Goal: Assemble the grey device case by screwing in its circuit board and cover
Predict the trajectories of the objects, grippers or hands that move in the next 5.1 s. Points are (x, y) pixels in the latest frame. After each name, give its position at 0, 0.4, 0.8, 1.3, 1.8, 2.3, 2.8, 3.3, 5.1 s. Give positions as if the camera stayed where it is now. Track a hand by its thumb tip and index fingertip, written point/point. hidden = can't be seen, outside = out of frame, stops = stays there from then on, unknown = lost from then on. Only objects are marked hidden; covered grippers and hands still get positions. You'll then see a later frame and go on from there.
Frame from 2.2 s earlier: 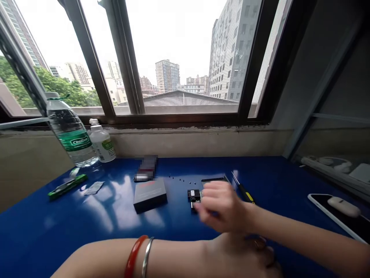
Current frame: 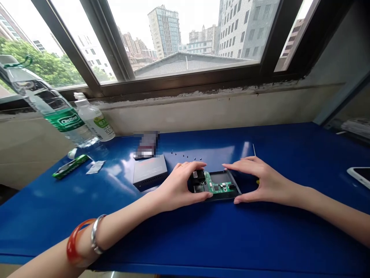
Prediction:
green circuit board: (210, 185) (211, 188) (211, 189) (212, 189) (212, 187) (213, 186) (214, 187) (215, 187) (213, 194)
right hand: (237, 200)/(224, 166) (237, 200)/(224, 167) (237, 201)/(225, 168) (236, 200)/(225, 167) (236, 200)/(224, 167) (236, 201)/(224, 167) (237, 201)/(224, 167) (237, 201)/(224, 167) (43, 276)/(44, 266)

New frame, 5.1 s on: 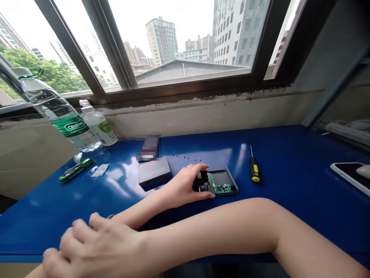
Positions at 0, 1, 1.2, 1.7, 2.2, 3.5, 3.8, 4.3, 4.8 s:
black and yellow screwdriver: (254, 166) (254, 166) (254, 166) (254, 166) (244, 147) (230, 156) (230, 156) stops
left hand: (214, 198)/(210, 170) (209, 189)/(207, 168) (214, 196)/(209, 169) (215, 196)/(209, 167) (215, 196)/(210, 169) (215, 196)/(210, 170) (215, 196)/(210, 170) (215, 196)/(211, 171) (201, 167)/(199, 169)
right hand: (69, 261)/(65, 257) (149, 226)/(135, 198) (224, 165)/(205, 161) (255, 162)/(236, 166) (245, 160)/(243, 151) (235, 164)/(233, 160) (235, 163)/(232, 157) (235, 161)/(230, 154) (239, 156)/(233, 154)

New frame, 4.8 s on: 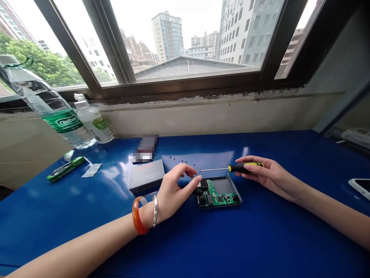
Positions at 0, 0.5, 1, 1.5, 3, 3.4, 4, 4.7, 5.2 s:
black and yellow screwdriver: (237, 168) (237, 171) (237, 172) (237, 173) (250, 163) (249, 165) (247, 167) (245, 171) (241, 169)
tiny screw: (199, 171) (198, 175) (199, 174) (200, 175) (234, 197) stops
left hand: (199, 177)/(197, 178) (199, 177)/(199, 179) (200, 177)/(200, 178) (200, 179)/(201, 178) (214, 210)/(206, 180) stops
right hand: (244, 166)/(237, 162) (245, 170)/(236, 165) (246, 171)/(238, 167) (247, 173)/(238, 167) (245, 166)/(243, 158) unknown

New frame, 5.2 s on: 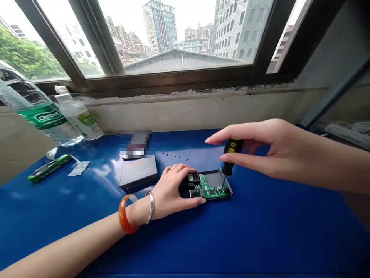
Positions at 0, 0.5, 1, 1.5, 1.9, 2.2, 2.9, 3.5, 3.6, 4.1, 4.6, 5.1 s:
green circuit board: (206, 188) (206, 186) (206, 187) (206, 186) (206, 186) (205, 186) (205, 186) (201, 180) stops
grey case base tray: (212, 185) (212, 183) (212, 183) (212, 183) (212, 183) (211, 183) (211, 183) (207, 177) stops
black and yellow screwdriver: (229, 162) (227, 157) (227, 159) (231, 163) (234, 167) (235, 163) (229, 160) (227, 153) (227, 152) (229, 157) (224, 157) (228, 160)
tiny screw: (221, 192) (221, 190) (221, 190) (222, 190) (222, 191) (223, 191) (222, 191) (217, 185) stops
left hand: (204, 202)/(198, 175) (204, 199)/(197, 173) (203, 200)/(198, 173) (203, 200)/(198, 173) (203, 199)/(197, 173) (203, 200)/(197, 173) (204, 199)/(197, 172) (201, 190)/(193, 166) stops
right hand: (226, 161)/(209, 148) (229, 154)/(210, 135) (229, 153)/(206, 134) unknown

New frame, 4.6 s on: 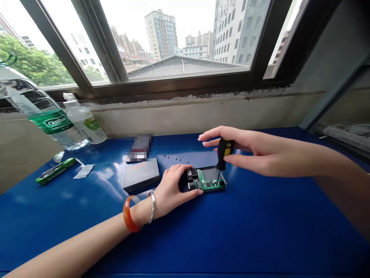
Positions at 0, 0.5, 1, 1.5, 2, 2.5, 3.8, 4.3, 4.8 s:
black and yellow screwdriver: (222, 159) (226, 162) (227, 160) (233, 150) (208, 146) (217, 143) (219, 159) (220, 160) (226, 159)
tiny screw: (188, 162) (188, 162) (188, 162) (188, 162) (188, 162) (187, 154) (190, 169) (190, 169) (193, 174)
left hand: (202, 192)/(194, 169) (202, 192)/(194, 170) (201, 192)/(194, 170) (201, 192)/(193, 169) (200, 191)/(194, 170) (185, 167)/(182, 163) (189, 171)/(189, 172) (189, 172)/(190, 173) (195, 180)/(192, 167)
right hand: (223, 158)/(202, 144) (216, 162)/(228, 161) (212, 146)/(244, 149) (218, 134)/(244, 143) (204, 141)/(210, 143) (226, 134)/(225, 139) (230, 151)/(226, 154) (230, 152)/(227, 154) (235, 152)/(234, 147)

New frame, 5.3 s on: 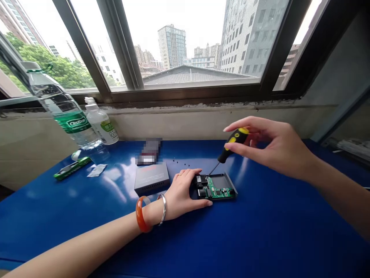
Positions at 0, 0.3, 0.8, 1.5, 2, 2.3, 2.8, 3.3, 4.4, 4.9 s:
black and yellow screwdriver: (227, 151) (210, 152) (211, 154) (209, 157) (209, 157) (212, 159) (210, 161) (215, 160) (214, 164) (209, 160)
right hand: (230, 148)/(228, 134) (206, 149)/(202, 140) (207, 151)/(205, 145) (199, 149)/(211, 147) (206, 154)/(191, 139) (200, 148)/(198, 146) (196, 153)/(197, 152) (198, 146)/(213, 154) (196, 153)/(199, 157) (211, 159)/(190, 154)

